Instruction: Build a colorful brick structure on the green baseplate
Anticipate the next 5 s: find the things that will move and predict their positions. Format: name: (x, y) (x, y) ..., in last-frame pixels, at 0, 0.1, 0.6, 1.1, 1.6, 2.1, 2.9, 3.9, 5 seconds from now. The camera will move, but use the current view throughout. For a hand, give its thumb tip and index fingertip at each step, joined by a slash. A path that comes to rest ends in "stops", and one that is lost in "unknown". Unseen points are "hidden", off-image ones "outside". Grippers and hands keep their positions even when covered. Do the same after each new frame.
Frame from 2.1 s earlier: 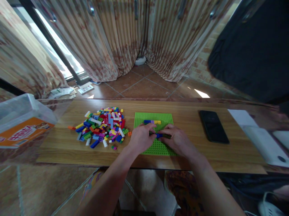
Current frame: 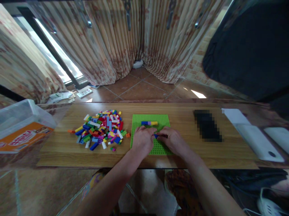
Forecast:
left hand: (153, 136)/(157, 132) (153, 136)/(157, 132) (152, 136)/(156, 134) (146, 127)/(150, 123) (139, 128)/(140, 118) (141, 130)/(141, 119) (138, 128)/(141, 120) (116, 115)/(116, 111) (95, 114)/(98, 111)
right hand: (158, 137)/(155, 137) (158, 137)/(155, 137) (158, 137)/(154, 138) (163, 130)/(159, 130) (164, 127)/(159, 121) (160, 130)/(156, 120) (159, 130)/(157, 121) (137, 144)/(141, 126) (119, 146)/(117, 142)

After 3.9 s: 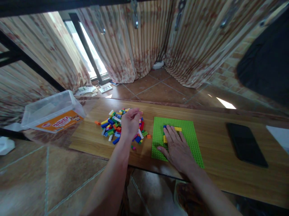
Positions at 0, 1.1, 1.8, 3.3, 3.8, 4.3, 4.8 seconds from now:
narrow dark blue brick: hidden hidden (137, 138) (147, 130) (149, 130) (143, 130) (143, 130)
left hand: (141, 114)/(141, 110) (123, 110)/(124, 108) (125, 112)/(127, 111) (149, 132)/(148, 134) (138, 127)/(143, 128) (136, 123)/(142, 122) (110, 122)/(114, 114)
right hand: (157, 146)/(163, 128) (140, 144)/(138, 140) (139, 141)/(138, 136) (147, 133)/(147, 132) (152, 131)/(149, 131) (152, 132)/(148, 131) (149, 133)/(144, 131)

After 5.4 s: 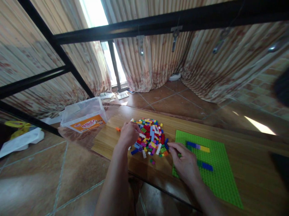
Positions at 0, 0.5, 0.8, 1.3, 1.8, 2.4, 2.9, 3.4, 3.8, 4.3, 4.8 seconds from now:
long light blue brick: (152, 133) (152, 133) (152, 133) (158, 137) (164, 142) (171, 145) (162, 142) (167, 145) (160, 145) stops
light blue brick: hidden hidden hidden hidden (163, 137) (167, 134) (164, 134) (170, 139) (157, 134) (162, 137) (170, 140)
left hand: (134, 134)/(141, 134) (142, 134)/(146, 129) (141, 133)/(146, 130) (153, 132)/(154, 131) (167, 131)/(165, 132) (174, 137)/(169, 133) (167, 136)/(167, 133) (174, 144)/(174, 141) (163, 131)/(162, 130) (164, 136)/(164, 134) (173, 142)/(174, 141)
right hand: (171, 148)/(167, 146) (171, 148)/(166, 146) (171, 148)/(166, 146) (172, 147)/(167, 146) (168, 146)/(165, 145) (172, 146)/(169, 149) (169, 146)/(166, 142) (172, 143)/(169, 147) (168, 145)/(165, 145) (164, 145)/(164, 139) (172, 145)/(169, 140)

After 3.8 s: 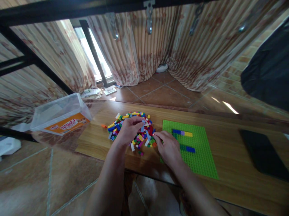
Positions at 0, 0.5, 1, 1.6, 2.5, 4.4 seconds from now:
light blue brick: (143, 127) (148, 129) (156, 131) (173, 130) (150, 134) (150, 134)
left hand: (148, 123)/(148, 122) (150, 127)/(150, 125) (158, 132)/(159, 131) (151, 125)/(154, 123) (119, 130)/(119, 127) (170, 137)/(174, 132)
right hand: (155, 136)/(152, 136) (150, 136)/(150, 131) (158, 135)/(155, 130) (177, 134)/(175, 130) (151, 138)/(151, 135) (174, 140)/(174, 133)

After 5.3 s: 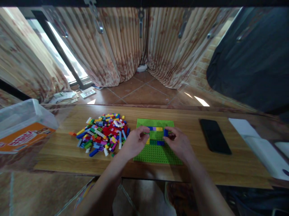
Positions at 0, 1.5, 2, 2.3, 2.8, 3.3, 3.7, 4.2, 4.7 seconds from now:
left hand: (148, 136)/(151, 133) (148, 137)/(151, 134) (147, 136)/(150, 132) (147, 136)/(150, 133) (147, 137)/(151, 134) (148, 138)/(151, 134) (160, 146)/(162, 136) (164, 147)/(163, 136) (164, 147)/(164, 136)
right hand: (165, 137)/(164, 129) (164, 133)/(163, 131) (162, 132)/(165, 135) (161, 132)/(164, 136) (161, 133)/(163, 136) (162, 131)/(163, 136) (163, 129)/(164, 133) stops

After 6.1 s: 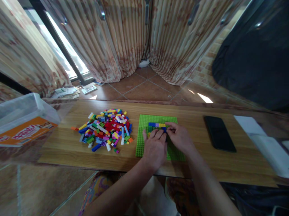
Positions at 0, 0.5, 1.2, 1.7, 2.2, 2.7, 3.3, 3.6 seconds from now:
left hand: (166, 142)/(168, 136) (165, 142)/(167, 136) (164, 141)/(167, 136) (163, 140)/(166, 135) (165, 142)/(167, 135) (162, 139)/(164, 133) (114, 116)/(115, 112) (95, 120)/(96, 116)

